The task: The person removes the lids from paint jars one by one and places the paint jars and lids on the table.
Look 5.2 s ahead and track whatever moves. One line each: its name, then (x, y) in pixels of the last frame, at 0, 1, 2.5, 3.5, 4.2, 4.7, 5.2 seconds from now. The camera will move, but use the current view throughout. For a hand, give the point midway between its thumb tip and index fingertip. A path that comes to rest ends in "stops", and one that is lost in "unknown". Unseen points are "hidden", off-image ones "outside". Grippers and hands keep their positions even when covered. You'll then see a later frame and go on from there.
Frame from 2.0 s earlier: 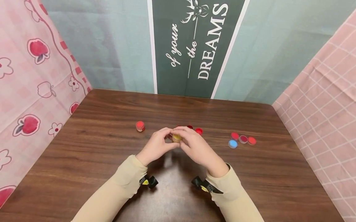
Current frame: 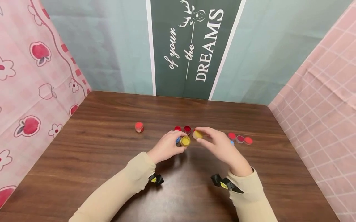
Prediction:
yellow jar lid: (197, 134) (241, 147) stops
red paint jar with lid: (139, 127) (139, 127) (145, 126) (176, 140) (174, 155) (178, 143) (175, 143)
left hand: (191, 144) (189, 141) (150, 128) (183, 148) (182, 164) (184, 148) (182, 150)
right hand: (200, 137) (246, 147) (188, 142) (175, 142) (173, 161) (177, 146) (176, 145)

